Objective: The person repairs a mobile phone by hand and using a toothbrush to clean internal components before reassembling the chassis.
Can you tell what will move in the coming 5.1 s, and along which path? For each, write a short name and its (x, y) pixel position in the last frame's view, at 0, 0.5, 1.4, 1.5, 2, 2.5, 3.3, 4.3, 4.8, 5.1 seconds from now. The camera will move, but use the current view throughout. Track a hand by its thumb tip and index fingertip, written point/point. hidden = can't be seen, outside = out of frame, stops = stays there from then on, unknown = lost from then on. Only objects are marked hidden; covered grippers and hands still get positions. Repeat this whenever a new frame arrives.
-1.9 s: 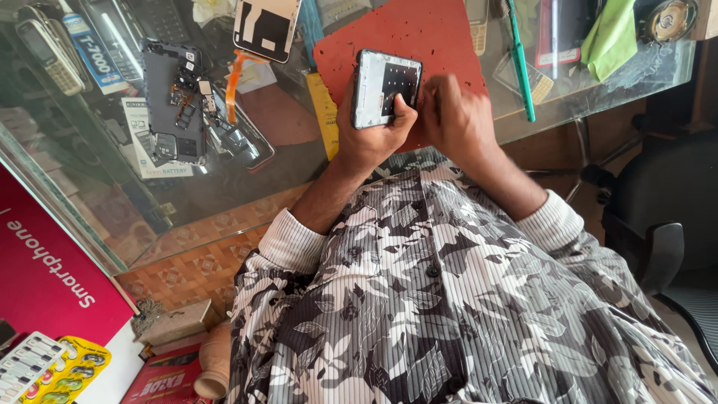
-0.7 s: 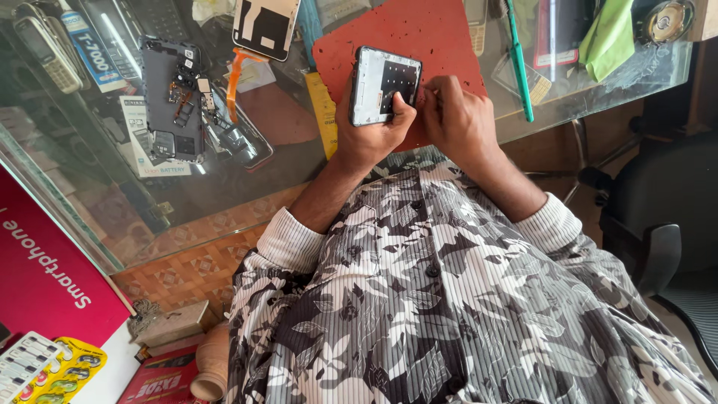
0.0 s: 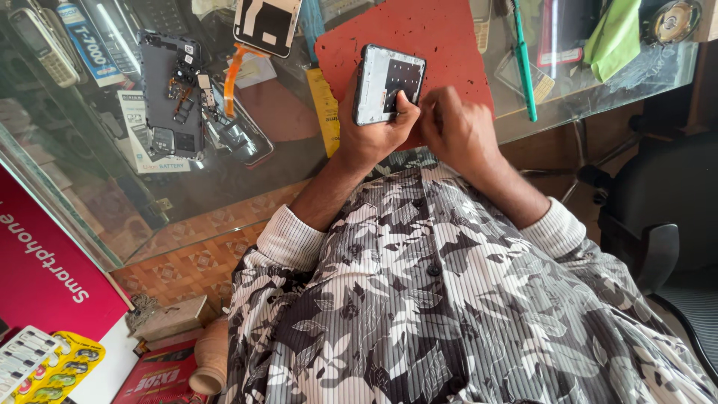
opened smartphone chassis: (389, 85) (388, 87) (388, 86) (388, 86) (388, 85) (388, 84) (382, 77) (361, 86) stops
green toothbrush: (523, 56) (523, 56) (523, 56) (523, 56) (523, 56) (523, 56) (528, 52) (448, 114) (447, 109) (450, 122)
left hand: (405, 95)/(392, 73) (405, 95)/(393, 74) (406, 96)/(394, 76) (406, 96)/(394, 77) (406, 96)/(394, 78) (406, 95)/(394, 80) (401, 87)/(377, 40) (390, 86)/(363, 49) (387, 84)/(350, 45) (387, 82)/(355, 48)
right hand: (428, 105)/(435, 95) (431, 96)/(439, 88) (431, 101)/(438, 92) (432, 99)/(439, 91) (435, 88)/(442, 80) (435, 106)/(441, 99) (536, 75)/(546, 67) (459, 144)/(444, 95) (452, 135)/(441, 86) (462, 147)/(447, 99)

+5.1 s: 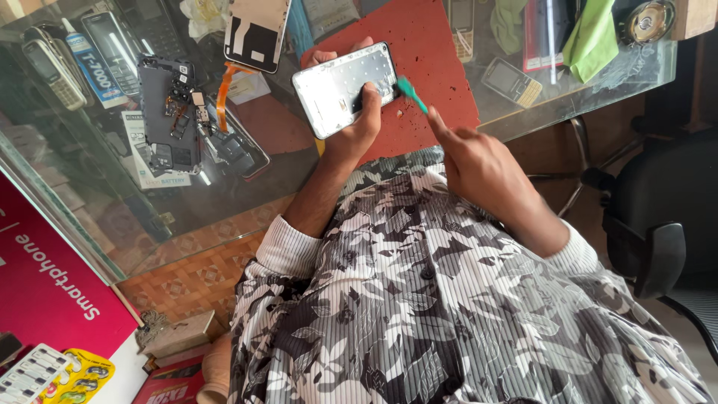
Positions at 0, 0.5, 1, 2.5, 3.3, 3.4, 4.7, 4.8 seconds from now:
opened smartphone chassis: (346, 90) (349, 92) (349, 93) (347, 129) (354, 233) (356, 233) (468, 207) (466, 207)
green toothbrush: (434, 122) (427, 98) (429, 102) (523, 43) (529, 53) stops
left hand: (374, 87)/(340, 56) (377, 88)/(347, 58) (377, 88)/(348, 55) (374, 133)/(335, 89) (326, 212)/(413, 158) (326, 214)/(413, 157) (464, 201)/(450, 180) (462, 199)/(446, 182)
right hand: (449, 147)/(431, 101) (445, 138)/(428, 95) (447, 142)/(430, 97) (535, 89)/(536, 43) (469, 113)/(469, 108) (468, 114)/(467, 107) (487, 192)/(486, 173) (484, 193)/(486, 174)

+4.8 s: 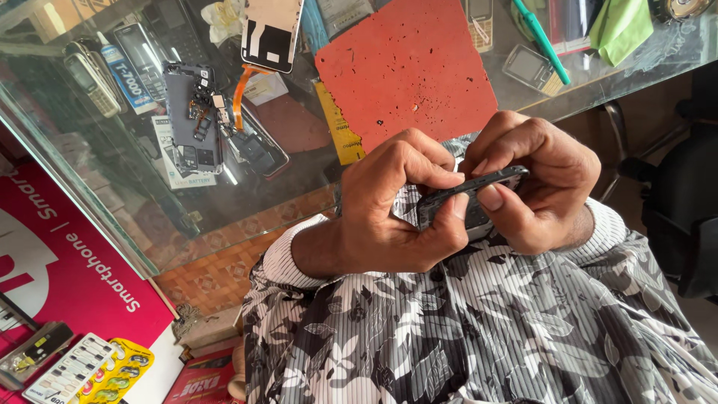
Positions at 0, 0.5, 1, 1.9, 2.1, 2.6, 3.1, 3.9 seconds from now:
opened smartphone chassis: (469, 202) (470, 204) (468, 205) (466, 202) (454, 187) (379, 94) stops
green toothbrush: (540, 35) (540, 35) (540, 35) (540, 35) (540, 35) outside (398, 67) (416, 60)
left hand: (462, 193)/(444, 177) (468, 196)/(444, 182) (458, 193)/(440, 181) (456, 181)/(439, 172) (457, 168)/(432, 134) (374, 55)/(368, 37) (377, 53)/(373, 45) (373, 52)/(368, 40)
right hand: (489, 186)/(490, 166) (489, 189)/(495, 168) (496, 181)/(490, 166) (503, 160)/(487, 149) (510, 128)/(471, 116) (518, 7)/outside (402, 77)/(374, 38) (417, 73)/(393, 32)

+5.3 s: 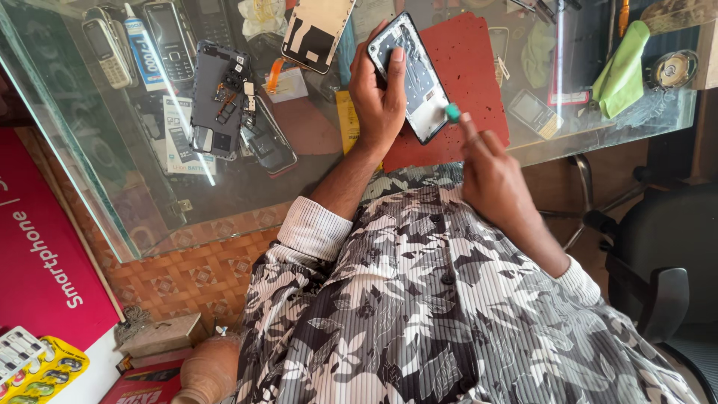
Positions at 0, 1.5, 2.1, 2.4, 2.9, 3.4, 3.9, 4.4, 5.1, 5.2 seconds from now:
opened smartphone chassis: (411, 79) (405, 68) (407, 113) (415, 120) (418, 119) (426, 110) (428, 110) (428, 112) (424, 105) (424, 105)
green toothbrush: (475, 144) (507, 112) (489, 112) (469, 121) (468, 129) (548, 54) (549, 72) stops
left hand: (397, 53)/(389, 27) (387, 50)/(390, 28) (372, 62)/(449, 48) (390, 56)/(456, 52) (393, 59)/(454, 51) (394, 54)/(447, 36) (393, 64)/(443, 39) (403, 63)/(445, 47) (386, 49)/(442, 42) (386, 49)/(442, 42)
right hand: (470, 162)/(459, 119) (500, 126)/(506, 87) (489, 132)/(486, 93) (478, 137)/(462, 96) (477, 136)/(458, 104) (537, 89)/(547, 53) (444, 97)/(450, 90) (443, 97)/(454, 89) (437, 98)/(444, 83) (438, 98)/(439, 77)

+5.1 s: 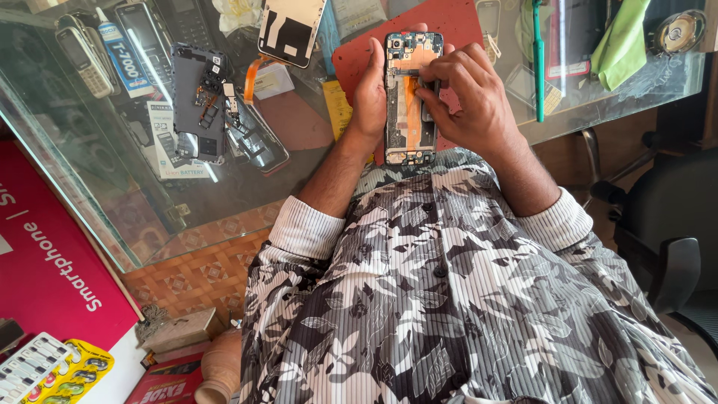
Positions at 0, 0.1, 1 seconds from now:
left hand: (368, 40)/(426, 29) (368, 40)/(425, 29) (419, 89)/(421, 30)
right hand: (423, 90)/(428, 74) (424, 90)/(423, 68) (428, 80)/(452, 41)

